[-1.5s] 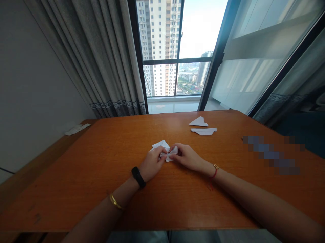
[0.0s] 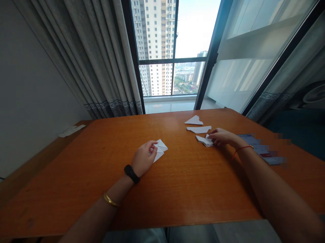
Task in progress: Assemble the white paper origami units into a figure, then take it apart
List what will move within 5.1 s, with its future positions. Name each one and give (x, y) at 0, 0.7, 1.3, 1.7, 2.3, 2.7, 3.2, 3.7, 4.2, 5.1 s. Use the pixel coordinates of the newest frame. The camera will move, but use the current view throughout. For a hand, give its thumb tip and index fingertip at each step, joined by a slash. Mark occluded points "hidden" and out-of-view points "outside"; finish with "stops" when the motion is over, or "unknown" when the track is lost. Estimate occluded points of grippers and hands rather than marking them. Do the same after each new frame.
white square origami units: (160, 149) (165, 159) (165, 158) (164, 156) (164, 152) (165, 152) (165, 152) (208, 159) (218, 159) (220, 160)
left hand: (157, 149)/(158, 144) (165, 168)/(161, 145) (163, 159)/(160, 143) (161, 155)/(160, 147) (164, 158)/(163, 141) (162, 155)/(159, 139) (162, 155)/(164, 152) (163, 153)/(162, 145) (163, 153)/(164, 149) (165, 164)/(168, 165)
right hand: (207, 138)/(208, 137) (174, 162)/(174, 151) (174, 159)/(175, 150) (172, 153)/(169, 149) (169, 155)/(166, 153) (168, 156)/(168, 155) (169, 161)/(168, 153) (206, 157)/(208, 156) (220, 157)/(222, 151) (169, 168)/(171, 168)

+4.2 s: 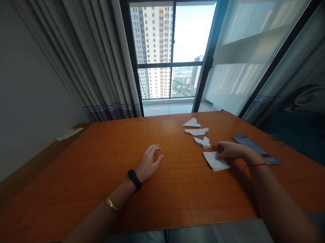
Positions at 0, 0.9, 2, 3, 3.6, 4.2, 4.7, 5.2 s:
left hand: (162, 155)/(163, 151) (164, 166)/(167, 167) stops
right hand: (217, 158)/(220, 152) (168, 170)/(170, 170) (220, 170)/(203, 151) (208, 168)/(203, 154) (208, 161)/(206, 153) (209, 161)/(206, 153) (207, 159)/(205, 153) (215, 159)/(213, 158)

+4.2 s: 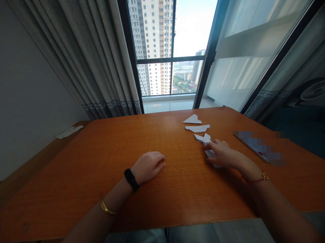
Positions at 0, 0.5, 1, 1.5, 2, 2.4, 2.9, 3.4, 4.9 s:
white square origami units: (212, 157) (212, 157) (217, 159) (217, 160) (216, 159) (214, 158) (215, 157) (219, 156) (219, 156)
left hand: (165, 164)/(166, 162) (165, 164)/(166, 162) (165, 165)/(166, 162) (165, 165)/(166, 163) (165, 165)/(166, 163) (165, 165)/(166, 163) (165, 165)/(166, 163) (167, 163)/(162, 165) (167, 167)/(162, 172)
right hand: (209, 158)/(206, 150) (207, 157)/(206, 150) (215, 156)/(214, 156) (216, 160)/(213, 160) (217, 163)/(214, 160) (222, 167)/(213, 159) (223, 165)/(213, 156) (166, 162)/(172, 167) (167, 164)/(174, 171)

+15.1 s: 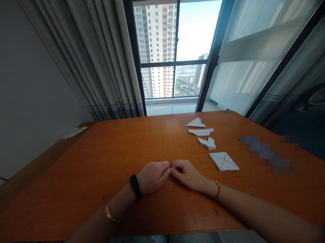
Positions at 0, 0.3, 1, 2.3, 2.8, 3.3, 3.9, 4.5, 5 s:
left hand: (170, 170)/(167, 175) (170, 170)/(167, 175) (170, 170)/(167, 175) (170, 170)/(167, 175) (170, 170)/(167, 175) (170, 170)/(167, 175) (170, 170)/(167, 175) (169, 170)/(166, 175) (168, 168)/(169, 169)
right hand: (170, 170)/(177, 177) (170, 170)/(177, 176) (170, 170)/(177, 177) (170, 170)/(177, 176) (170, 170)/(177, 176) (170, 170)/(177, 176) (170, 170)/(178, 177) (170, 170)/(178, 177) (173, 161)/(175, 164)

